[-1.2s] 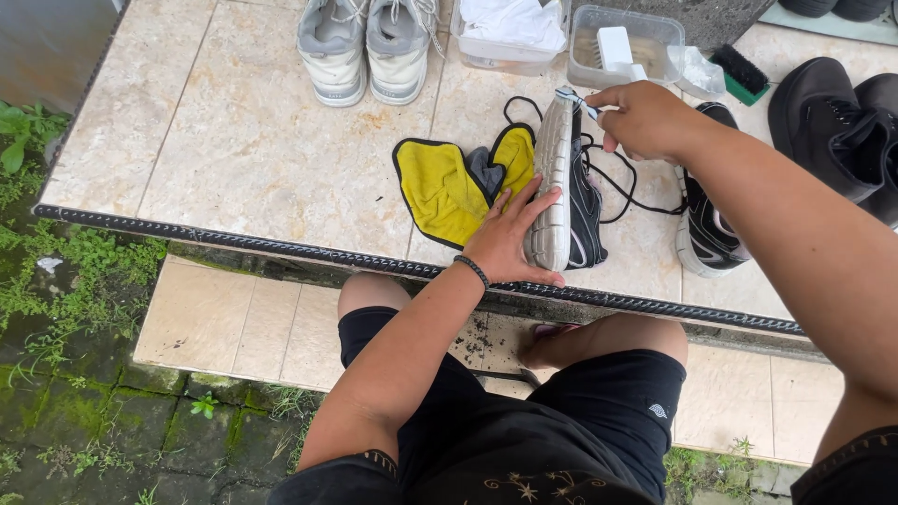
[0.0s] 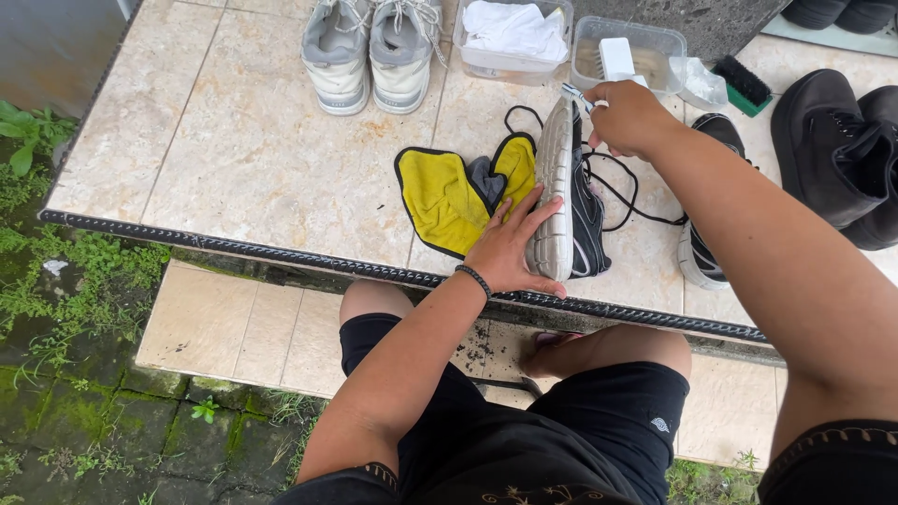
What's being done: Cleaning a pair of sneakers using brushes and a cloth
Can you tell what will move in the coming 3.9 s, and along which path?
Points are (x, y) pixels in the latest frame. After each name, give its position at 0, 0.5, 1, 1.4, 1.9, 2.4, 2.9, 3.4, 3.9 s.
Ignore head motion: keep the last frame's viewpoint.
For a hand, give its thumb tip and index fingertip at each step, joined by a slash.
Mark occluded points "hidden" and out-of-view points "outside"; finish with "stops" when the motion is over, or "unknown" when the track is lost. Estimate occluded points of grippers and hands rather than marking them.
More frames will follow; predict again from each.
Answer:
black sneaker with white sole and loose laces: (565, 196) (567, 196) (565, 190) (565, 193) (565, 192) (559, 188) (563, 188) (557, 187) (556, 180)
blue and white toothbrush: (582, 101) (589, 117) (575, 100) (592, 144) (581, 114) (574, 165) (575, 120) (577, 176) (564, 130)
right hand: (603, 110)/(588, 96) (613, 132)/(596, 115) (592, 110)/(579, 94) (621, 174)/(601, 145) (598, 146)/(589, 113) (596, 207)/(582, 173) (588, 151)/(583, 120) (591, 225)/(586, 187) (579, 171)/(572, 141)

